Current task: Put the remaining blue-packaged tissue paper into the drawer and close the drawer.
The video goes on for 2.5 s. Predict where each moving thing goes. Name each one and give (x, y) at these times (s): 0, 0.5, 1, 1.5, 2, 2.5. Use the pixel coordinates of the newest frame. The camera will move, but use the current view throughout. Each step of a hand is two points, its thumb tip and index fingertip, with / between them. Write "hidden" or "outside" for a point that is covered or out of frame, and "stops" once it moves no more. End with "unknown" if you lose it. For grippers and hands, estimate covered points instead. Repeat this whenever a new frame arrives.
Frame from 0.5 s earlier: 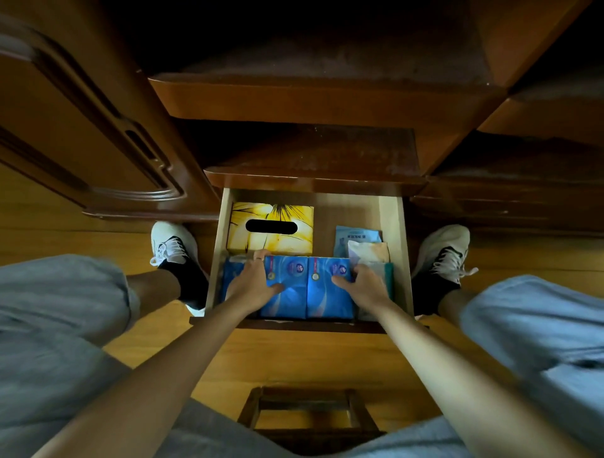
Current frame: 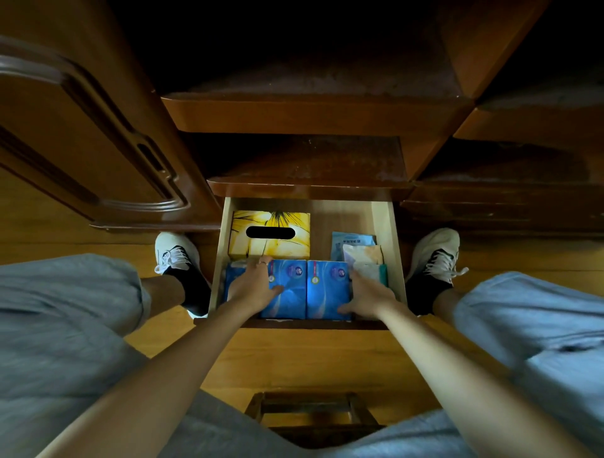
blue twin pack of tissues: (307, 289) (307, 243) (307, 243) (307, 243) (307, 243) hidden
wooden drawer: (309, 263) (308, 266) (309, 244) (309, 233) (310, 220) (307, 211)
left hand: (286, 285)/(271, 257) (275, 329)/(284, 311) (273, 286)/(277, 267) (248, 259)/(246, 260) (235, 230)/(240, 230) (229, 194)/(243, 205)
right hand: (334, 309)/(342, 268) (356, 329)/(349, 314) (348, 286)/(346, 272) (365, 260)/(361, 266) (380, 232)/(368, 236) (382, 202)/(364, 206)

